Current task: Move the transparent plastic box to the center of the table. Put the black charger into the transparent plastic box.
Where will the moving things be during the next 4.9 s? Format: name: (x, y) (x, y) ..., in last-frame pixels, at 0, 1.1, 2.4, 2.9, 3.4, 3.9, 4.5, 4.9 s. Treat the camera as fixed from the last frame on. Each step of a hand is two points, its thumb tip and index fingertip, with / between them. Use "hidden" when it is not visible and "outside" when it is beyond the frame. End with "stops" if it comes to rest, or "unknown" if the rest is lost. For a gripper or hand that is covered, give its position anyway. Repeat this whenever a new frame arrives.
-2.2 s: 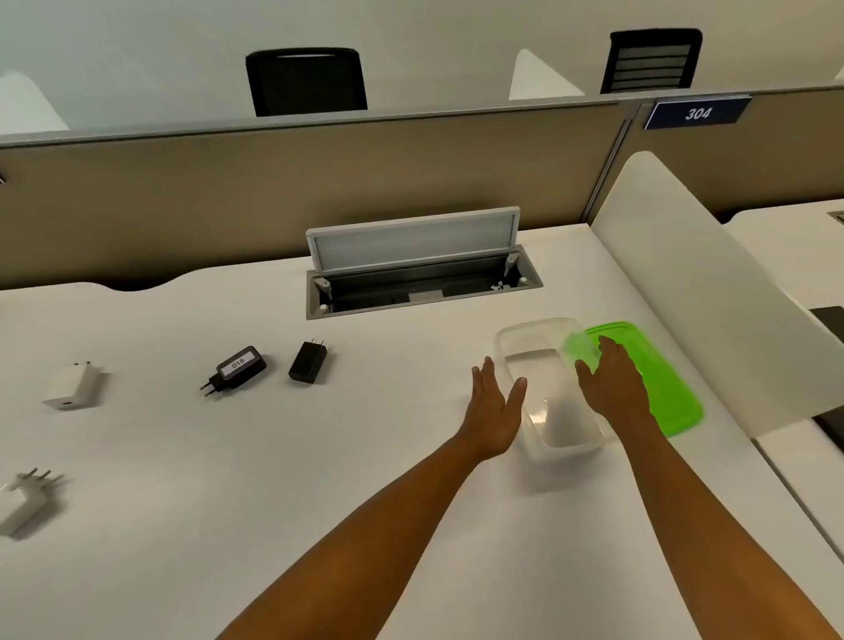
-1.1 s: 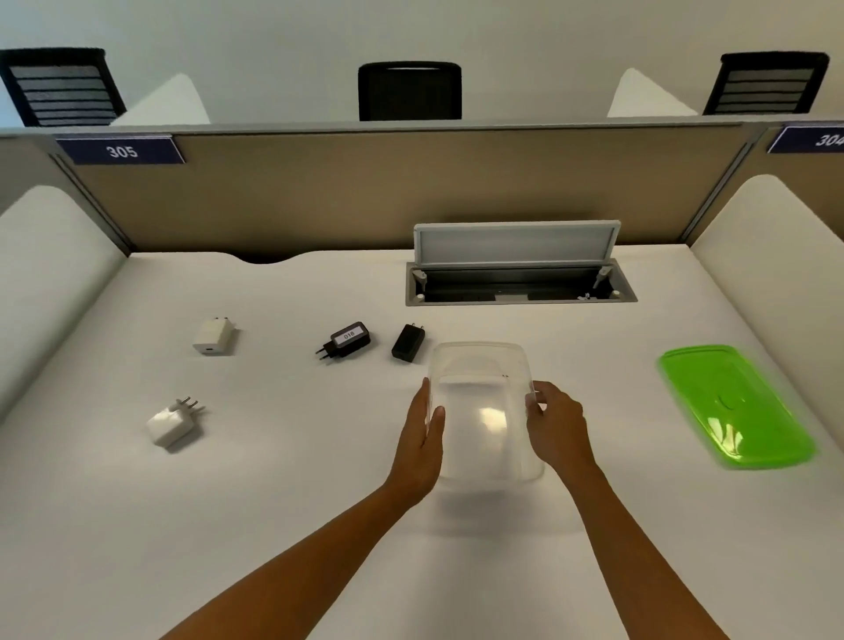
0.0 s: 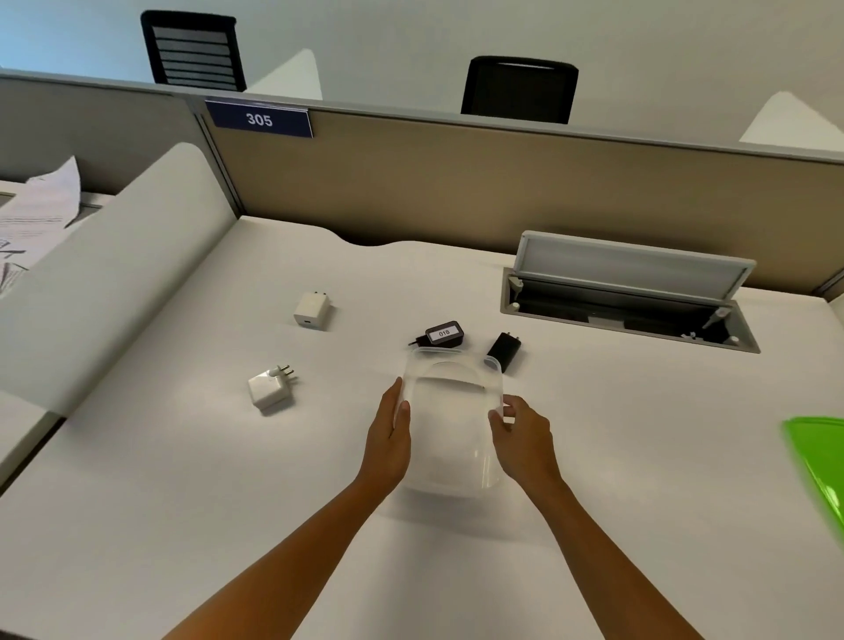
plain black charger: (502, 351) (507, 345) (432, 469) stops
black charger labeled 018: (442, 335) (442, 335) (442, 335) (446, 336) (446, 317) (443, 431) (445, 444) (436, 444)
left hand: (403, 401)/(399, 380) (365, 451)/(358, 420) (420, 484)/(386, 413) (394, 452)/(365, 409) (381, 456)/(358, 414) (390, 460)/(369, 418) (398, 458)/(381, 419) (282, 408)/(247, 382)
right hand: (491, 409)/(501, 398) (501, 338)/(523, 346) (432, 443)/(430, 435) (456, 344)/(444, 326) (448, 337)/(445, 311) (449, 449)/(446, 427) (454, 438)/(451, 423) (465, 391)/(459, 379)

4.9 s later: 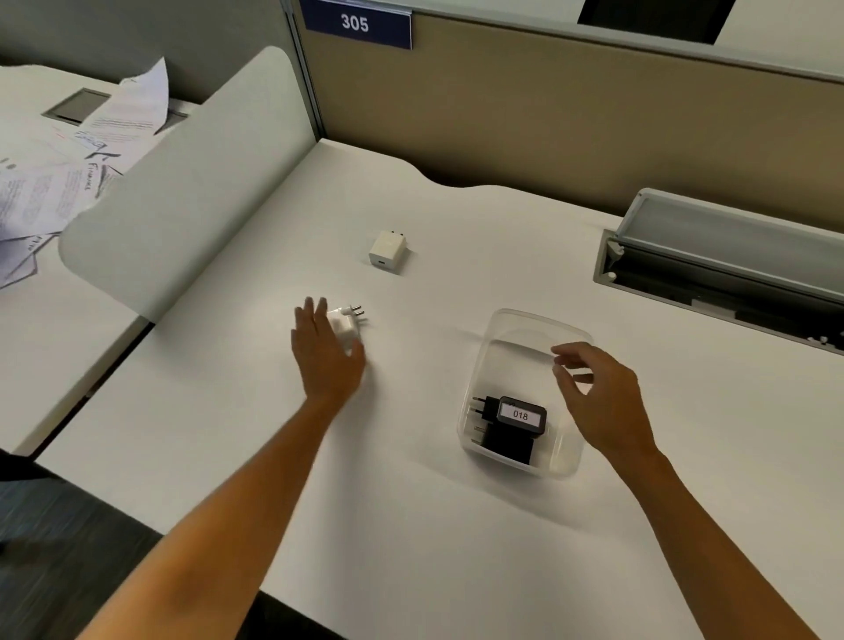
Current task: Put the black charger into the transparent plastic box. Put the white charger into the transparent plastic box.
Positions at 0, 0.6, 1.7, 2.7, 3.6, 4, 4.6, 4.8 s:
larger white charger: (343, 326) (357, 332) (531, 384) stops
small white charger: (388, 249) (388, 249) (388, 249) (388, 249) (419, 256) (468, 285) (528, 358) (528, 362)
left hand: (355, 345)/(324, 312) (332, 363)/(342, 306) (522, 400)/(528, 360) (477, 299)/(480, 284) (405, 267)/(414, 229) (474, 299)/(472, 266) (507, 368)/(548, 329) (505, 377)/(544, 341)
right hand: (562, 369)/(557, 354) (599, 376)/(597, 366) (601, 420)/(603, 403) (628, 399)/(628, 388) (605, 384)/(608, 373) (609, 389)/(612, 379) stops

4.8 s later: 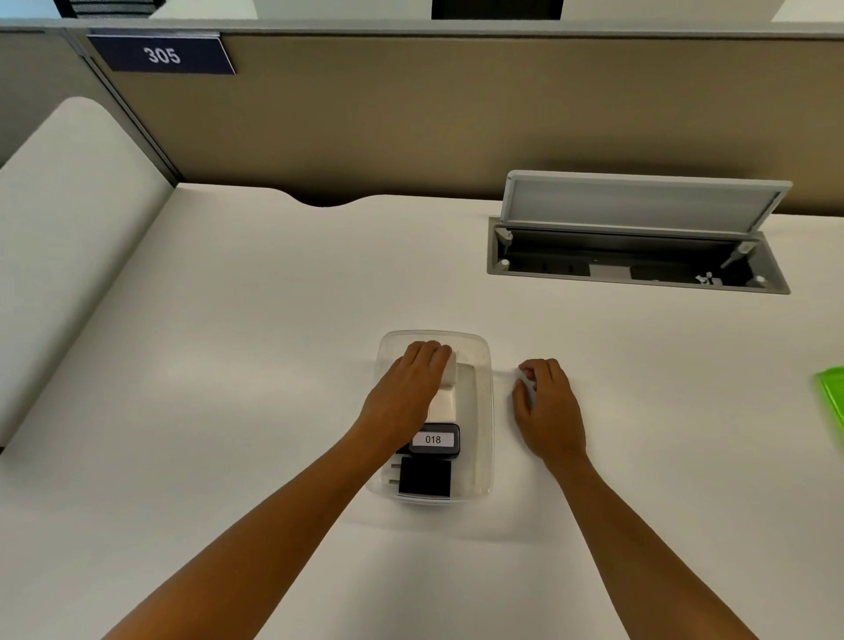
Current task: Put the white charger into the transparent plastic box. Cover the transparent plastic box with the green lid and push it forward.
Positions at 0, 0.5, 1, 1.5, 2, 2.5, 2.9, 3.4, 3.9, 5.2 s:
green plastic lid: (833, 393) (833, 393) (833, 393) (833, 393) (828, 447) (661, 383) (533, 374) (450, 389) (437, 395) (440, 407)
small white charger: (446, 368) (437, 363) (399, 353) (399, 353) (399, 353) (399, 353) hidden hidden hidden hidden
left hand: (413, 398)/(442, 352) (424, 386)/(434, 368) (459, 379)/(473, 357) (567, 404)/(585, 384) (595, 420)/(612, 403) (577, 421)/(585, 395) (515, 387)/(502, 365) (408, 393)/(380, 365) (382, 393)/(375, 374) (384, 322)/(377, 355)
right hand: (521, 382)/(523, 370) (514, 378)/(515, 366) (627, 414)/(629, 392) (798, 459)/outside (813, 467)/(817, 453) (748, 404)/(763, 400) (635, 391)/(639, 367) (508, 401)/(516, 374) (482, 394)/(492, 370) (488, 309)/(486, 336)

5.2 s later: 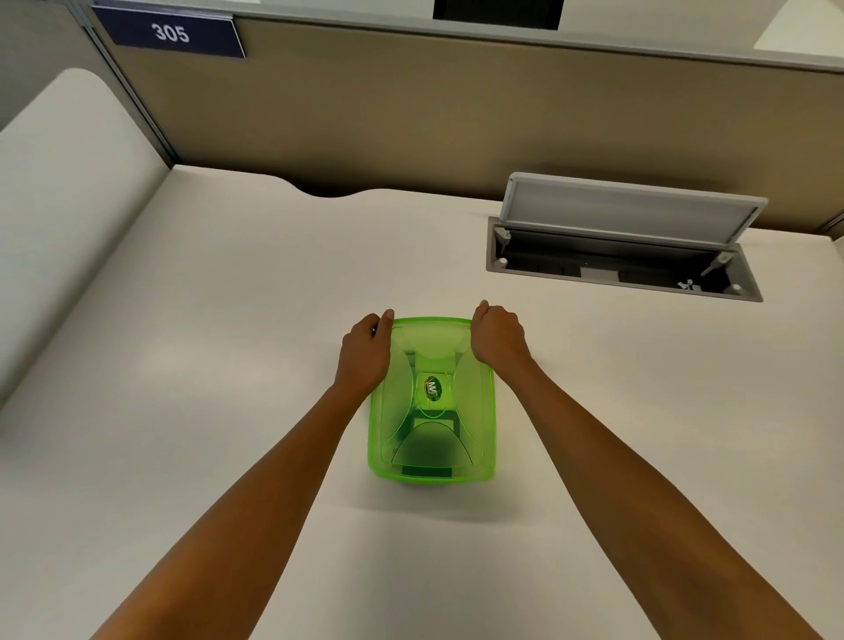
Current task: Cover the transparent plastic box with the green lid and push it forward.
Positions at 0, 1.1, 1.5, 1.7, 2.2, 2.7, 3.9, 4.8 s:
transparent plastic box: (431, 404) (484, 452) (486, 444) (486, 444) (498, 435) (502, 435) (522, 307) (519, 286)
green plastic lid: (431, 399) (482, 438) (482, 429) (481, 431) (491, 424) (495, 423) (513, 303) (511, 282)
left hand: (387, 312)/(379, 343) (392, 434)/(383, 471) (432, 344)/(407, 381) (430, 347)/(405, 383) (418, 356)/(410, 390) (414, 368)/(406, 412) (438, 271)/(444, 269) (443, 256)/(447, 268)
right hand: (487, 302)/(483, 328) (562, 375)/(552, 388) (582, 379)/(559, 418) (580, 379)/(561, 415) (579, 382)/(570, 414) (582, 403)/(570, 438) (576, 294)/(576, 298) (569, 271)/(570, 280)

